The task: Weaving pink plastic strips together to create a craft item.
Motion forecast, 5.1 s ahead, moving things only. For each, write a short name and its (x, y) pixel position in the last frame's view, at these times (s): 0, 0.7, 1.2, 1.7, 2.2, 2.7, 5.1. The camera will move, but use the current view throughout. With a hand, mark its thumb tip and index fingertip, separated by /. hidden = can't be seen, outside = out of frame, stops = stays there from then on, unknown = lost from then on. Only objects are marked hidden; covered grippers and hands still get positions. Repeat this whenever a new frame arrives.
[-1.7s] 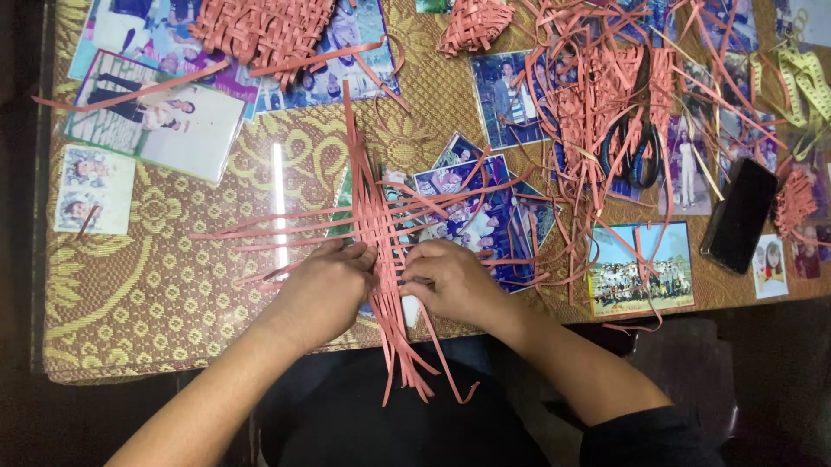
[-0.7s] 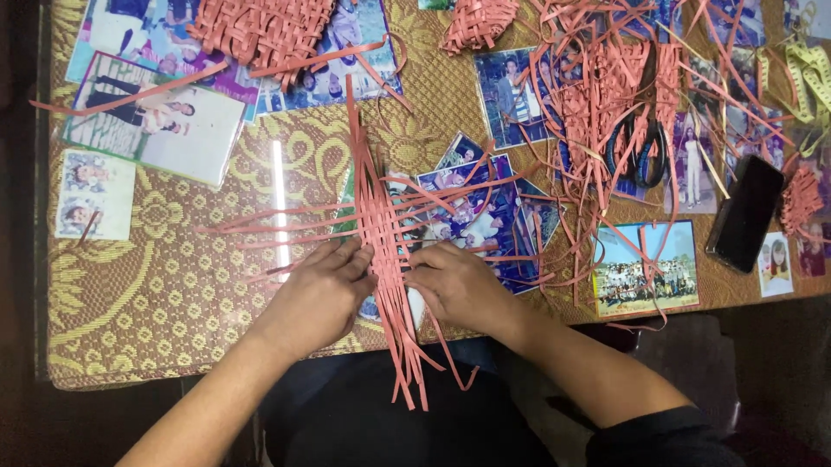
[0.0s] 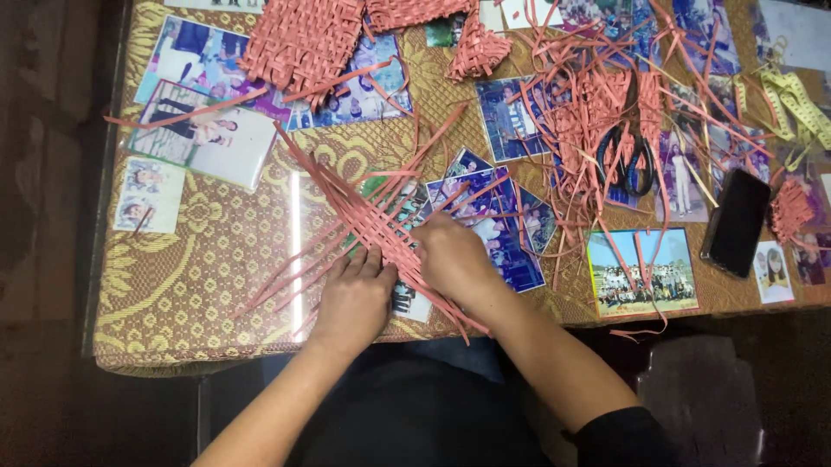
partly woven pink strip lattice: (383, 237) (401, 251) (398, 249) (395, 238) (399, 246) stops
left hand: (389, 282)/(393, 267) (397, 243)/(404, 228) (398, 242)/(400, 232) (401, 241)/(407, 217) (367, 305)/(366, 287) (351, 330)/(352, 316) unknown
right hand: (418, 250)/(413, 240) (393, 279)/(408, 239) (397, 278)/(407, 247) (591, 172)/(592, 164) (691, 132)/(682, 125) (706, 131)/(703, 125) (787, 78)/(783, 81)

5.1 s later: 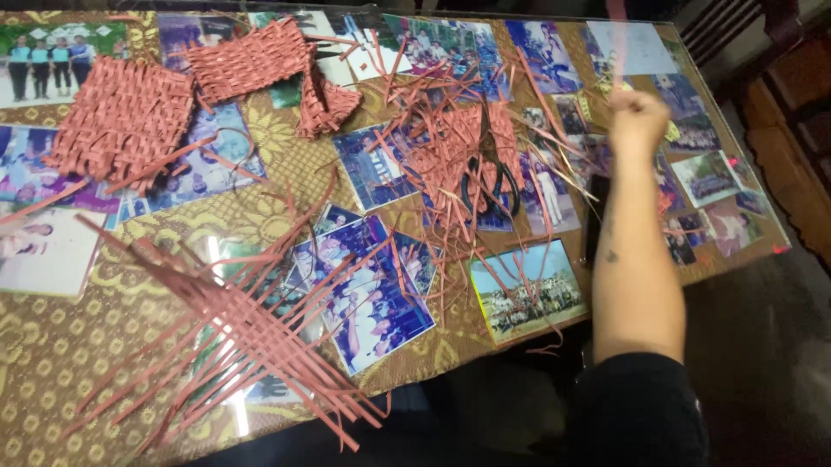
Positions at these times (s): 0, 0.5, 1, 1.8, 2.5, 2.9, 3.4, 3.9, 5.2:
partly woven pink strip lattice: (244, 319) (244, 319) (254, 338) (276, 329) stops
long pink plastic strip: (618, 52) hidden hidden (347, 248) (362, 247) (384, 246) (379, 249) (395, 264) (423, 250)
right hand: (617, 92)/(614, 95) (339, 365)/(336, 357) (300, 391)/(298, 387) (233, 283)/(228, 276) (246, 273)/(242, 262) (292, 249)/(281, 248) (278, 240)/(270, 241) (269, 250)/(258, 253) (255, 261)/(250, 262)

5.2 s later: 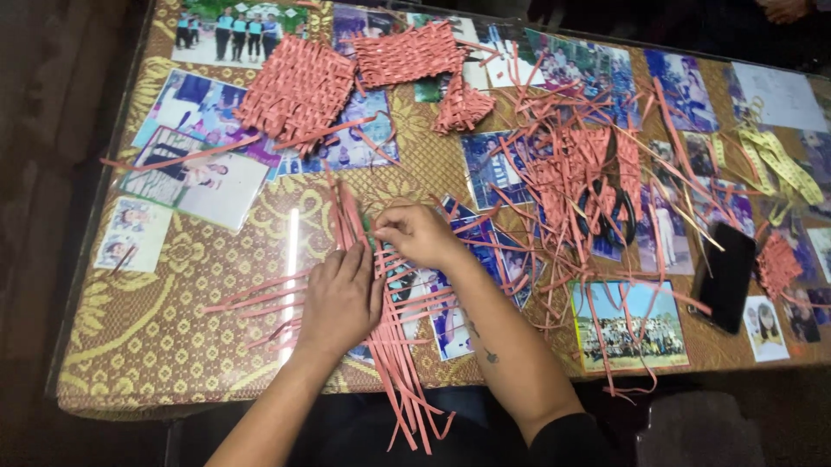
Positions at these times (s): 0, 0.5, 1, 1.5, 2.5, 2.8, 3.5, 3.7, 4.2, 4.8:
long pink plastic strip: (535, 254) (517, 247) (517, 247) (508, 244) (517, 243) (518, 247) (516, 251) stops
left hand: (384, 278)/(371, 250) (385, 276)/(370, 251) (359, 247)/(358, 229) (359, 246)/(364, 233) (366, 246)/(357, 243) (364, 248)/(357, 244) (361, 237)/(353, 232) (371, 238)/(344, 210) (376, 240)/(347, 200) (366, 240)/(354, 214)
right hand: (376, 233)/(373, 233) (376, 239)/(376, 236) (378, 242)/(377, 237) (375, 238)/(373, 235) (371, 237)/(368, 228) (374, 238)/(377, 237) (382, 236)/(387, 236) (382, 235)/(387, 235) (383, 236)/(388, 237) (385, 238)/(392, 241)

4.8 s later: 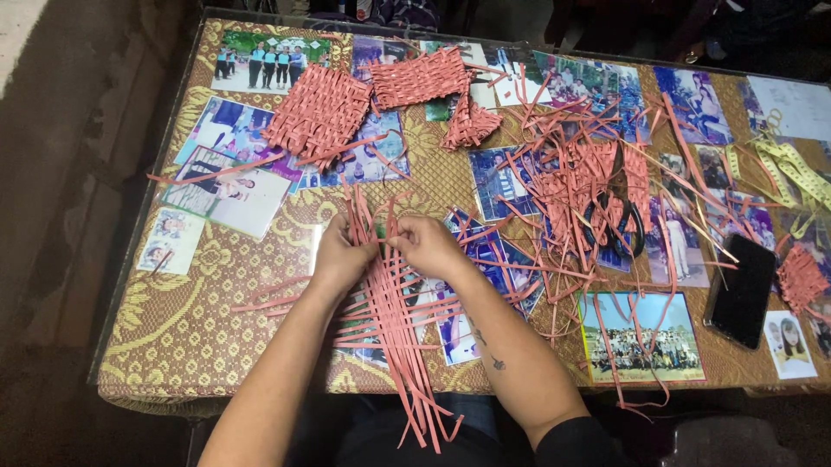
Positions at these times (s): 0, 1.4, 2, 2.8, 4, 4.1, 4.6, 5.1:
long pink plastic strip: (522, 265) (527, 257) (528, 253) (520, 259) (494, 272) stops
left hand: (377, 248)/(367, 224) (379, 246)/(352, 221) (376, 254)/(373, 249) (354, 252)/(344, 221) (384, 252)/(375, 244) (383, 253)/(375, 241) (373, 256)/(371, 246) (374, 257)/(372, 247)
right hand: (395, 247)/(402, 250) (388, 248)/(394, 230) (402, 249)/(401, 241) (400, 245)/(394, 240) (383, 246)/(386, 247) (384, 245)/(390, 248) stops

